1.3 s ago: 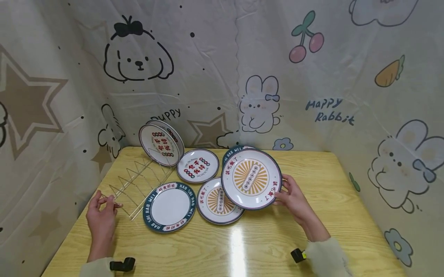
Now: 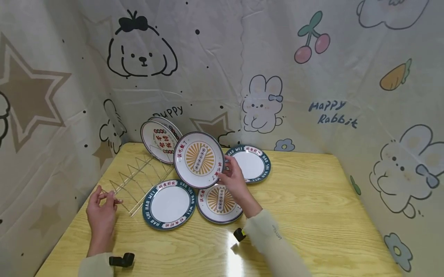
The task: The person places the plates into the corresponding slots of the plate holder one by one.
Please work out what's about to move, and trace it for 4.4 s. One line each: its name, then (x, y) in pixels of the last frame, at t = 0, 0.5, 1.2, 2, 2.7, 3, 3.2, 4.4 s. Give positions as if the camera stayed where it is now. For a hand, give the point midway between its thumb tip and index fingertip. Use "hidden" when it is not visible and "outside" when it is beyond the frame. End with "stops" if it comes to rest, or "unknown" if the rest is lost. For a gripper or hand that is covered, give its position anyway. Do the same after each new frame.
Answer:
white plate with orange sunburst: (199, 159) (187, 156) (176, 153) (168, 152) (163, 153) (162, 151) (159, 151) (155, 149)
right hand: (220, 164) (205, 161) (192, 158) (186, 160) (179, 162) (177, 159) (176, 157) (176, 155)

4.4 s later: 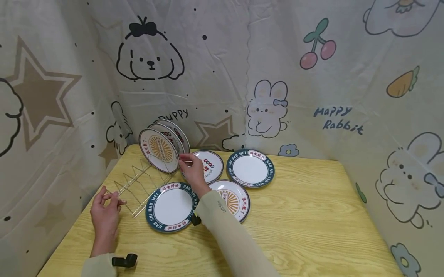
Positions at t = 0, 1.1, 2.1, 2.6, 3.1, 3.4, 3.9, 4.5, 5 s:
right hand: (180, 157) (200, 155) (279, 159) (277, 167) (272, 172) stops

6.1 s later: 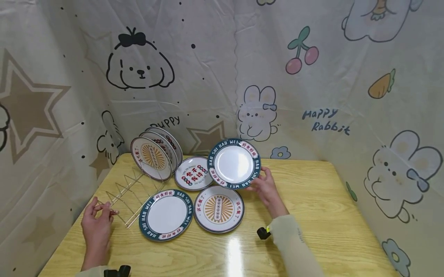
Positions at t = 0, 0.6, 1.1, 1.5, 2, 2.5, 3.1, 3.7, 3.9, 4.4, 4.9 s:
white plate with teal rim: (234, 164) (216, 166) (200, 168) (190, 168) (175, 166) (162, 166) (157, 167) (156, 170) (155, 170) (153, 167) (149, 166)
right hand: (253, 173) (236, 173) (219, 177) (208, 178) (191, 178) (179, 176) (175, 176) (173, 178) (173, 177) (172, 174) (169, 170)

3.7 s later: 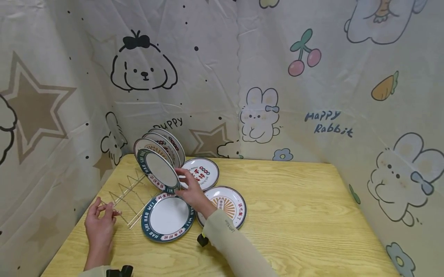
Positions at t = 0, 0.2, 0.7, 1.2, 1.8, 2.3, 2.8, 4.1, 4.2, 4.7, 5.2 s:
white plate with teal rim: (158, 171) (157, 171) (155, 168) (152, 167) (147, 167) stops
right hand: (176, 179) (175, 178) (174, 175) (171, 171) (167, 172) (168, 174) (183, 174) (248, 182) (247, 184) (241, 187) (238, 193)

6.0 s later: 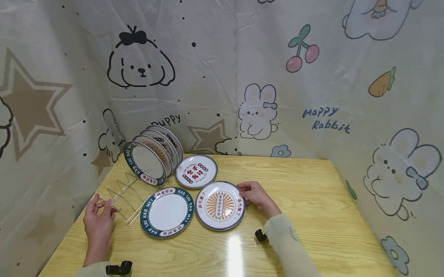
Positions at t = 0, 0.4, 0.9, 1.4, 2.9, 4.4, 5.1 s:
white plate with orange sunburst: (220, 205) (222, 199) (221, 191) (222, 185) (196, 182) (157, 174) (153, 176)
right hand: (237, 189) (241, 188) (240, 185) (241, 184) (215, 185) (174, 179) (168, 182)

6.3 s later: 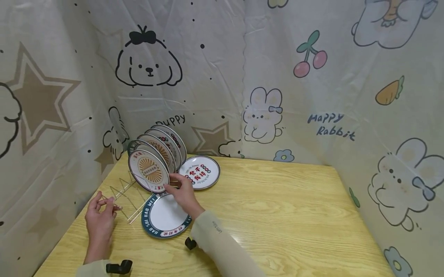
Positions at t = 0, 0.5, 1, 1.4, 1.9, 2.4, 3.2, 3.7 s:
right hand: (166, 178) (164, 178) (163, 180) (162, 179) (160, 179) (160, 179) (162, 179) (190, 167)

